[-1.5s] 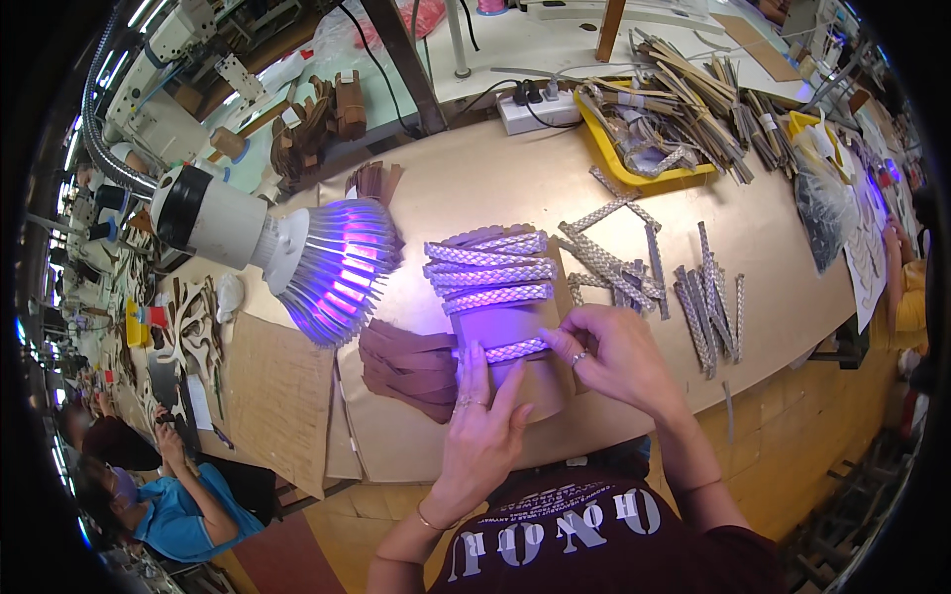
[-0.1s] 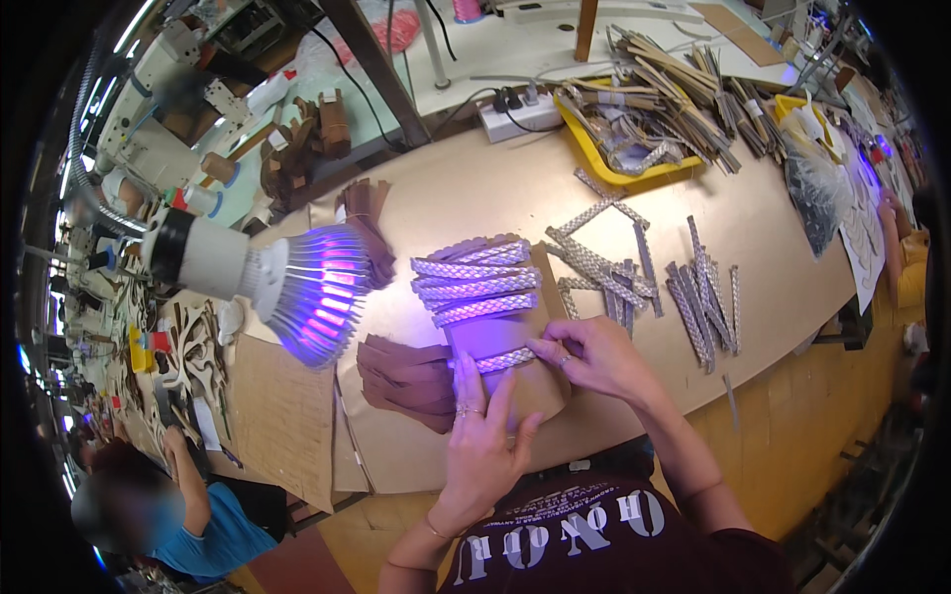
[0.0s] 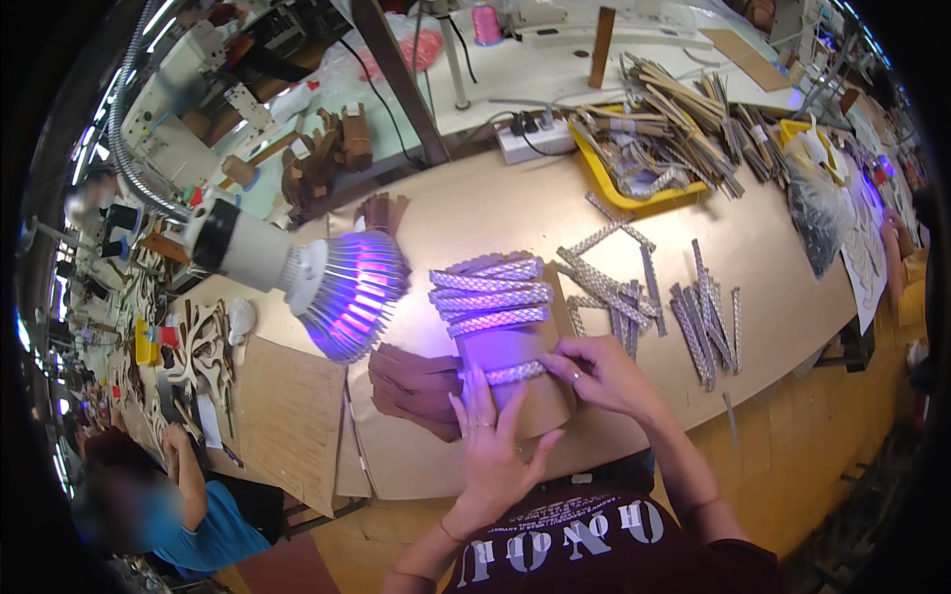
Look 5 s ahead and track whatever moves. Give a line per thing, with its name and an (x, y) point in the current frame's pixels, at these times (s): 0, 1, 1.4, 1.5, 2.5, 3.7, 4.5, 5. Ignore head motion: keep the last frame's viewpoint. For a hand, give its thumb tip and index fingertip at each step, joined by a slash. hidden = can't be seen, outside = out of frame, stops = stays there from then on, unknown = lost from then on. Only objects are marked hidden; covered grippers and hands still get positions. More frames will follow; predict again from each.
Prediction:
flat brown strip: hidden hidden hidden hidden hidden (474, 429) (523, 384) (518, 388)
left hand: (548, 428)/(515, 382) (435, 362)/(433, 345) (490, 390)/(486, 365) (488, 385)/(487, 361) (453, 395)/(439, 379) (469, 433)/(457, 421) (492, 390)/(485, 376) (426, 364)/(420, 353)
right hand: (544, 360)/(556, 368) (519, 377)/(544, 371) (506, 384)/(514, 379) (521, 371)/(528, 369) (544, 372)/(551, 354) (472, 439)/(466, 412) (567, 371)/(567, 368) (570, 368)/(579, 353)

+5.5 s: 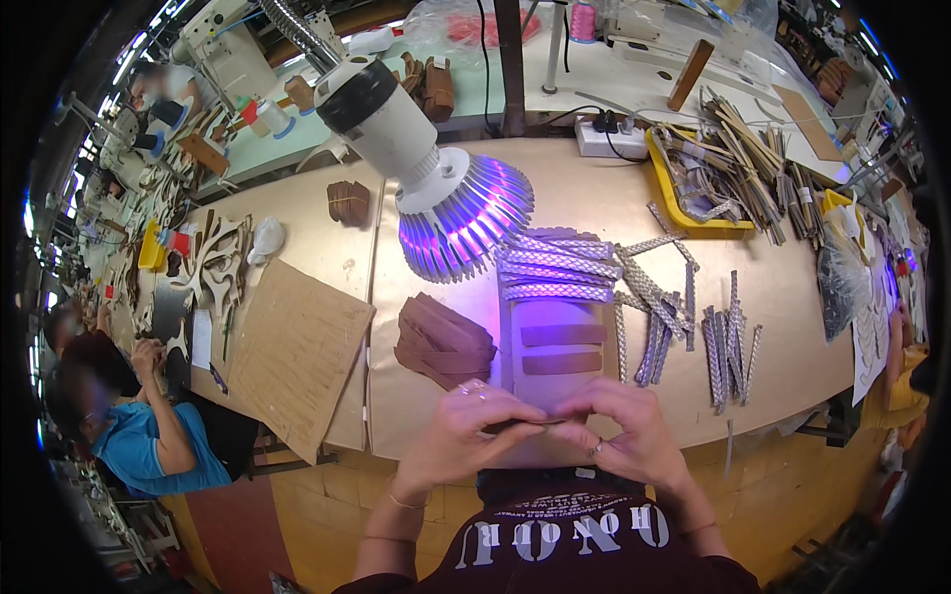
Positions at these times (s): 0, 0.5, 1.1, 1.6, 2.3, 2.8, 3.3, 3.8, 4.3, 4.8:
flat brown strip: (547, 422) (562, 390) stops
silver braided strip: (752, 359) (752, 359) (752, 359) (742, 355) (637, 289) (535, 298) (578, 269) (596, 316) (575, 327) (551, 340)
left hand: (529, 426)/(530, 410) (515, 386)/(511, 368) (227, 510)/(232, 469) outside (333, 456)/(356, 414) (498, 304)/(498, 281) (510, 304)/(530, 303) (540, 336)/(543, 327) (544, 352)/(533, 330) (531, 350)/(530, 326)
right hand: (557, 433)/(566, 404) (610, 384)/(610, 384) (714, 348)/(720, 347) (738, 363)/(747, 368) (633, 306)/(628, 282) (544, 323)/(540, 303) (573, 274)/(598, 242) (618, 308)/(641, 239) (599, 338)/(608, 332) (568, 346)/(584, 345)

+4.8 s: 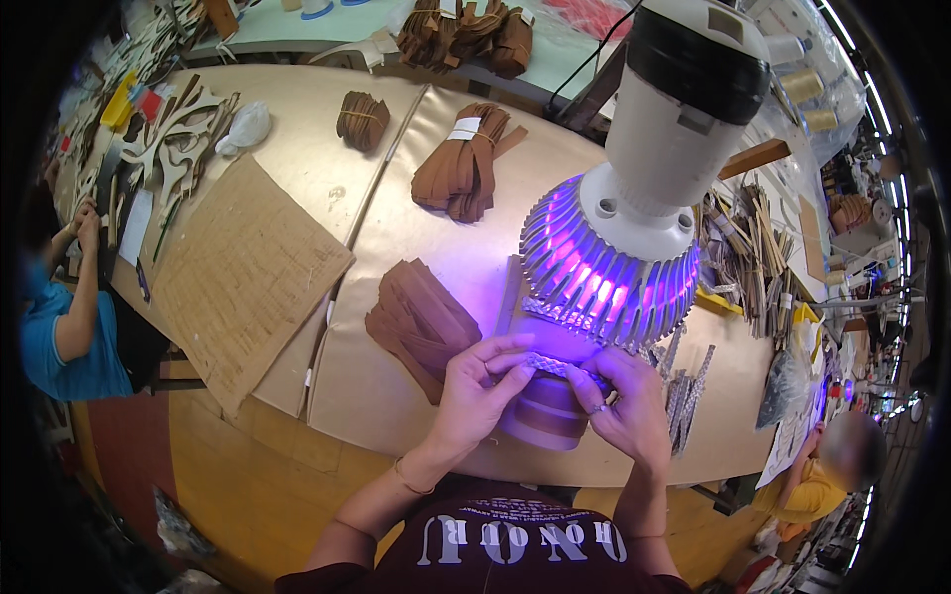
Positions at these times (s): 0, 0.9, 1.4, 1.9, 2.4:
left hand: (528, 367)/(531, 338) (522, 371)/(517, 328) (522, 364)/(513, 323) (546, 398)/(548, 369) (536, 405)/(545, 371)
right hand: (571, 377)/(583, 378) (567, 373)/(581, 375) (559, 369)/(577, 369) (558, 370)/(571, 365) (604, 367)/(620, 382)

